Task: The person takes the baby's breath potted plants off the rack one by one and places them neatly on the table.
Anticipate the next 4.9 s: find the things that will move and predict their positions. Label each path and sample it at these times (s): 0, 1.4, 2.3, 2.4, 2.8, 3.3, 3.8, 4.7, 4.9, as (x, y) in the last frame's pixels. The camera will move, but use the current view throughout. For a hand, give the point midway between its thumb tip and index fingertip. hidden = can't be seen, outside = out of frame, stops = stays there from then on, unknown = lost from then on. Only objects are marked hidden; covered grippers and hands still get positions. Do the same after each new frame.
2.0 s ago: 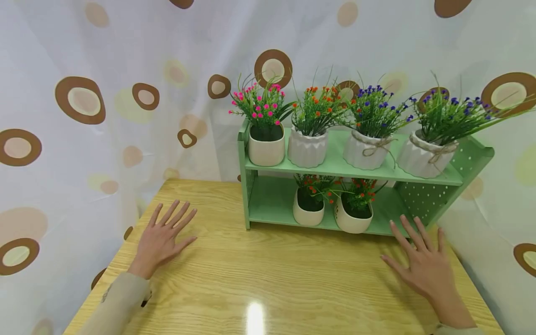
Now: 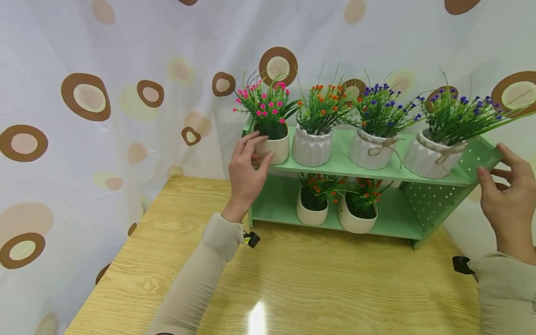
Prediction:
pink flowers in smooth cream pot: (270, 132) (272, 137) (271, 142) (270, 144) (255, 150) (216, 151) (204, 149) (214, 170) (217, 174)
left hand: (277, 145) (277, 159) (275, 167) (274, 169) (257, 177) (222, 177) (212, 173) (222, 186) (223, 190)

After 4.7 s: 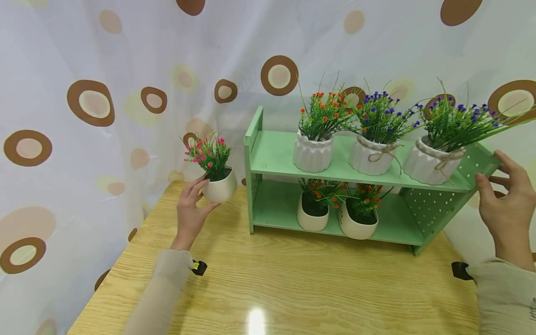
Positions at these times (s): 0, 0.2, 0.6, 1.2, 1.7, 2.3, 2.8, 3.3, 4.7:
pink flowers in smooth cream pot: (216, 175) (219, 180) (223, 188) (231, 194) (233, 202) stops
left hand: (223, 191) (224, 195) (229, 203) (234, 209) (236, 213) (228, 204) (258, 181) (306, 151) (314, 148)

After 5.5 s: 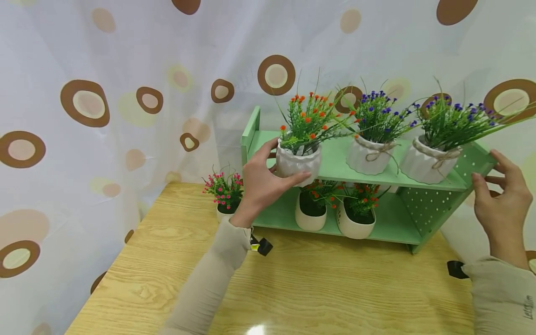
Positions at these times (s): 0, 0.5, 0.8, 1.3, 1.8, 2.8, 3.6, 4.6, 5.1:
orange flowers in ribbed white pot: (301, 146) (265, 150) (234, 148) (199, 149) (185, 158) (182, 182) (190, 195) (191, 200) (192, 199)
left hand: (301, 156) (268, 161) (241, 161) (210, 162) (197, 167) (191, 190) (198, 201) (200, 205) (200, 206)

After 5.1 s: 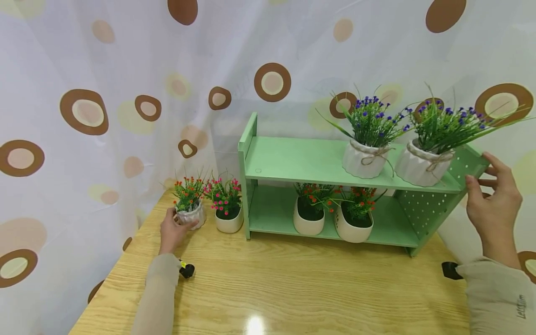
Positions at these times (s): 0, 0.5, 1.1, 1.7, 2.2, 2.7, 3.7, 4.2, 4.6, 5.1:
left hand: (198, 212) (198, 212) (189, 203) (214, 168) (283, 158) (340, 148) (359, 150) (359, 155) stops

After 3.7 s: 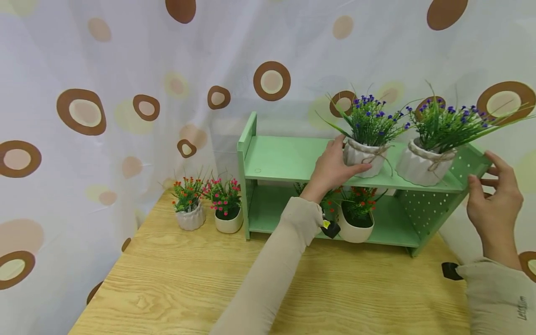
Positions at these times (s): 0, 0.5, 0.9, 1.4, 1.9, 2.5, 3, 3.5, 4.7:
purple flowers in twine-tied white pot: (367, 142) (363, 144) (363, 147) (363, 151) (357, 157) (329, 176) (304, 192) (257, 209) (211, 227)
left hand: (360, 149) (359, 154) (359, 154) (361, 157) (355, 170) (335, 184) (310, 197) (264, 213) (222, 225)

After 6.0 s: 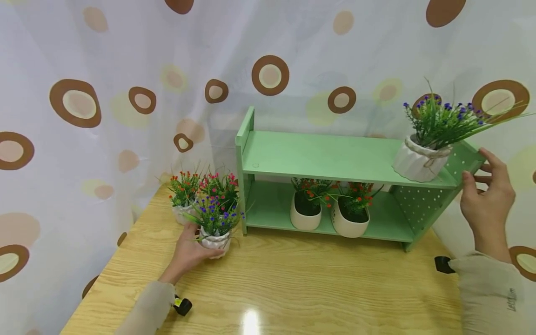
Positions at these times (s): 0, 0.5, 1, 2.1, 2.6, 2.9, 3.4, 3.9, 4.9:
left hand: (223, 230) (224, 231) (224, 231) (226, 236) (225, 236) (208, 223) (215, 190) (311, 169) (394, 151)

